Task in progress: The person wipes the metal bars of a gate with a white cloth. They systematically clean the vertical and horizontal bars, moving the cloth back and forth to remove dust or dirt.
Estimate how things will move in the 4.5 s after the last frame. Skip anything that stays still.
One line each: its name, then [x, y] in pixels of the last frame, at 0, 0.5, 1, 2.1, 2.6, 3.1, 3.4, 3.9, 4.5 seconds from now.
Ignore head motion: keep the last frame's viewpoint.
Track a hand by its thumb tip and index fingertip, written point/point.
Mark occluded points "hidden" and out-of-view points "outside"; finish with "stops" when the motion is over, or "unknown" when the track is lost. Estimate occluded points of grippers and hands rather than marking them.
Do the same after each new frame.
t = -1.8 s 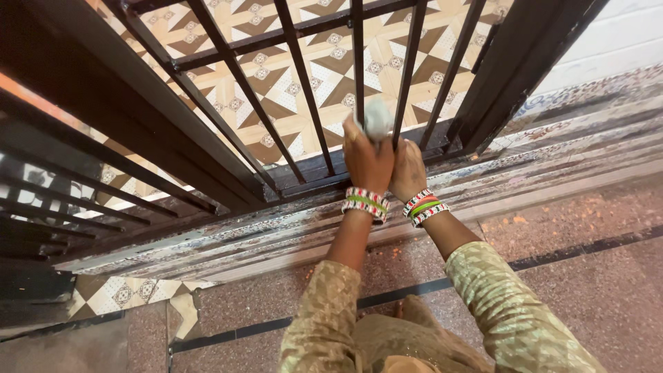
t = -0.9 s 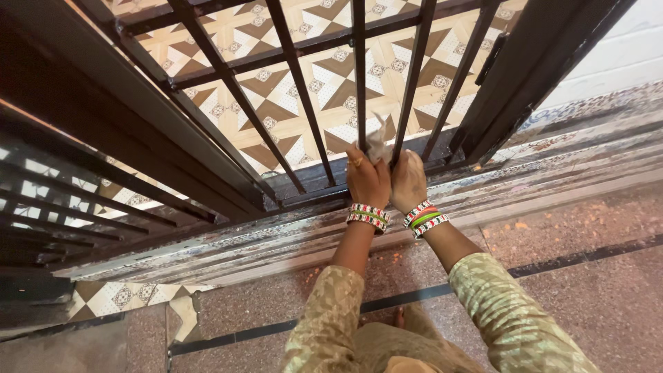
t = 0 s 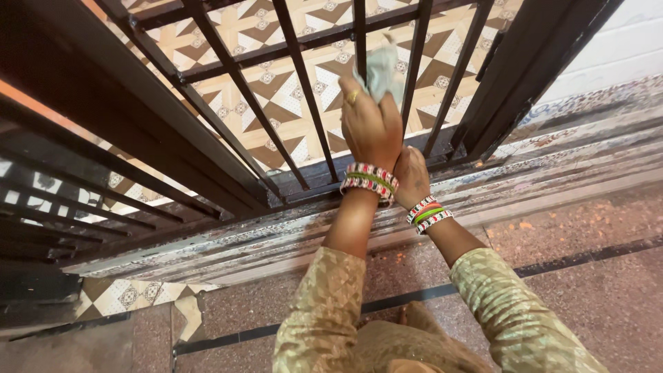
white cloth: [380, 73] [379, 149] [383, 91] [379, 150] [383, 45] [378, 129] [379, 151] [380, 98] [379, 124]
left hand: [384, 89]/[360, 76] [381, 160]/[363, 148] [386, 107]/[362, 84] [380, 161]/[364, 149] [380, 57]/[354, 44] [380, 136]/[366, 133] [379, 161]/[361, 149] [380, 111]/[353, 94] [378, 128]/[360, 117]

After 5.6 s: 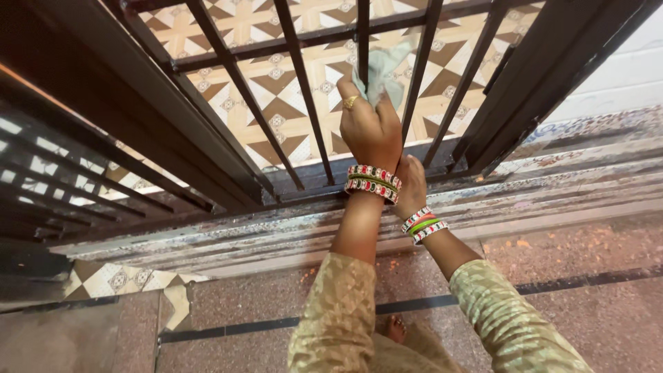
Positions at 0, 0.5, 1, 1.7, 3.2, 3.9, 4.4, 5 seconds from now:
white cloth: [381, 70] [377, 137] [376, 121] [375, 125] [373, 143] [374, 86] [375, 141] [380, 91]
left hand: [380, 93]/[356, 75] [377, 144]/[360, 135] [380, 129]/[359, 120] [370, 130]/[360, 125] [371, 145]/[360, 138] [374, 99]/[354, 89] [373, 146]/[359, 142] [373, 105]/[353, 91]
right hand: [378, 180]/[394, 153] [382, 175]/[396, 152] [385, 170]/[394, 151] [386, 177]/[397, 151] [383, 173]/[396, 151] [378, 184]/[392, 154] outside/[473, 372] outside

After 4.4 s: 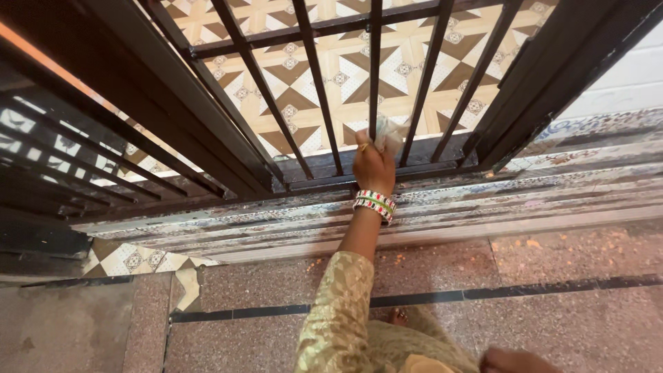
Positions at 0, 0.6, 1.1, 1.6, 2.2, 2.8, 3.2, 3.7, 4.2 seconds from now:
white cloth: [386, 135] [393, 83] [390, 94] [388, 127] [387, 143] [366, 153] [375, 208] [384, 247] [401, 250]
left hand: [384, 140]/[370, 135] [386, 98]/[366, 83] [381, 104]/[368, 88] [382, 133]/[368, 125] [384, 147]/[370, 138] [376, 179]/[363, 154] [360, 215]/[365, 194] [371, 250]/[384, 232] [384, 230]/[388, 220]
right hand: outside/[475, 367] outside outside outside [484, 366]/[489, 370] [432, 280]/[429, 268] [399, 239]/[419, 199] [400, 237]/[421, 198] [411, 246]/[412, 239]

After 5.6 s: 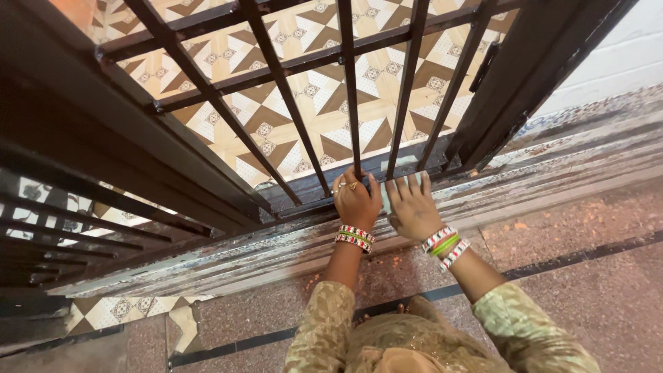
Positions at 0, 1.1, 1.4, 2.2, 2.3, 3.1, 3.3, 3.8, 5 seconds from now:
white cloth: [399, 186] [413, 165] [414, 173] [399, 173] [401, 184] [397, 188] [385, 171] [397, 190] [408, 164]
right hand: [392, 220]/[389, 177] [389, 199]/[403, 149] [396, 211]/[403, 164] [382, 216]/[380, 168] [380, 226]/[379, 178] [372, 229]/[365, 188] [364, 214]/[359, 180] [365, 226]/[361, 185] [384, 197]/[389, 158]

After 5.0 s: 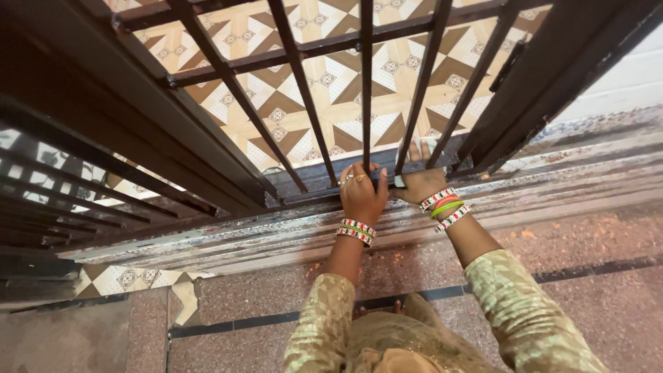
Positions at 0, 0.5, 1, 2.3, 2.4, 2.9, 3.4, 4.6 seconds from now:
white cloth: [418, 162] [425, 170] [431, 167] [405, 165] [399, 159] [408, 185] [385, 161] [394, 185]
left hand: [383, 169]/[372, 167] [379, 170]/[371, 167] [378, 171]/[372, 167] [377, 170]/[370, 165] [376, 170]/[369, 165] [377, 170]/[372, 165] [377, 171]/[365, 161] [398, 200]/[389, 182]
right hand: [391, 193]/[399, 154] [394, 201]/[412, 161] [397, 185]/[409, 156] [383, 204]/[382, 167] [379, 191]/[377, 158] [379, 225]/[376, 188] [366, 192]/[362, 162] [412, 190]/[412, 174]

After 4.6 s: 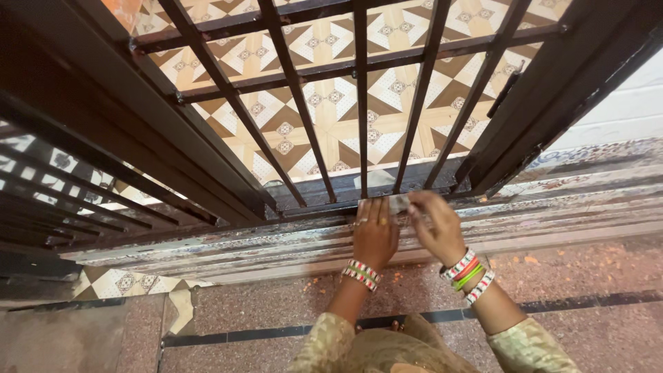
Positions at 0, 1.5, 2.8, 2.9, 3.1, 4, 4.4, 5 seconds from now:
white cloth: [392, 203] [342, 179] [329, 183] [322, 190] [326, 213] [355, 211] [360, 180] [368, 197]
left hand: [395, 218]/[387, 199] [384, 202]/[343, 167] [355, 188]/[324, 170] [356, 203]/[323, 188] [355, 222]/[319, 206] [386, 235]/[355, 203] [395, 212]/[387, 168] [398, 242]/[384, 199]
right hand: [408, 208]/[408, 192] [386, 124]/[395, 144] [380, 162]/[386, 180] stops

